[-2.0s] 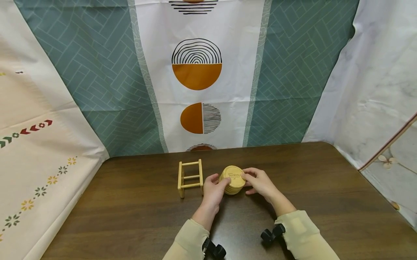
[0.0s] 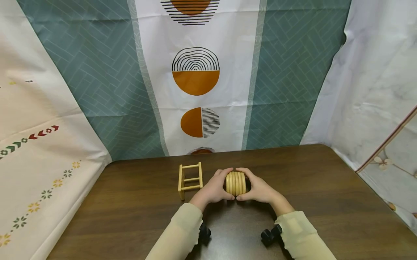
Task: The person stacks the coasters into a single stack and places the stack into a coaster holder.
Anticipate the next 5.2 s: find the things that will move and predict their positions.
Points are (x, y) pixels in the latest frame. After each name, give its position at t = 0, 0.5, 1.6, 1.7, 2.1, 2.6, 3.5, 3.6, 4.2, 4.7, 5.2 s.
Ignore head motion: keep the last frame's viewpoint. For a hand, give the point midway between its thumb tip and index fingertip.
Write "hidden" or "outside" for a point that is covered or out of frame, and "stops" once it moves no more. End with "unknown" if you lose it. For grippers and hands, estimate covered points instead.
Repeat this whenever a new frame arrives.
stack of round wooden coasters: (236, 183) (235, 182) (214, 172) (212, 172) (203, 171) (193, 171) (193, 173) (196, 174) (213, 173) (221, 172) (226, 172)
wooden coaster holder rack: (190, 181) (190, 181) (190, 181) (190, 181) (190, 181) (190, 181) (195, 184) (198, 184) (213, 183) (221, 183) (226, 183)
left hand: (232, 183) (234, 184) (212, 174) (210, 173) (201, 173) (192, 173) (191, 175) (194, 175) (210, 174) (218, 174) (223, 173)
right hand: (234, 184) (233, 184) (212, 173) (210, 173) (201, 172) (192, 172) (192, 174) (194, 175) (210, 174) (218, 173) (223, 173)

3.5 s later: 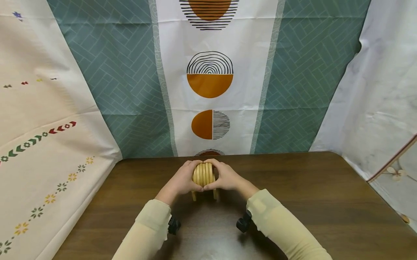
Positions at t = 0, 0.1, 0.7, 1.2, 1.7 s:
stack of round wooden coasters: (203, 174) (206, 174) (222, 174) (230, 174) (235, 175)
wooden coaster holder rack: (205, 185) (207, 185) (222, 185) (230, 185) (235, 185)
left hand: (201, 176) (203, 176) (219, 176) (227, 175) (232, 175)
right hand: (202, 175) (204, 176) (220, 175) (228, 175) (233, 175)

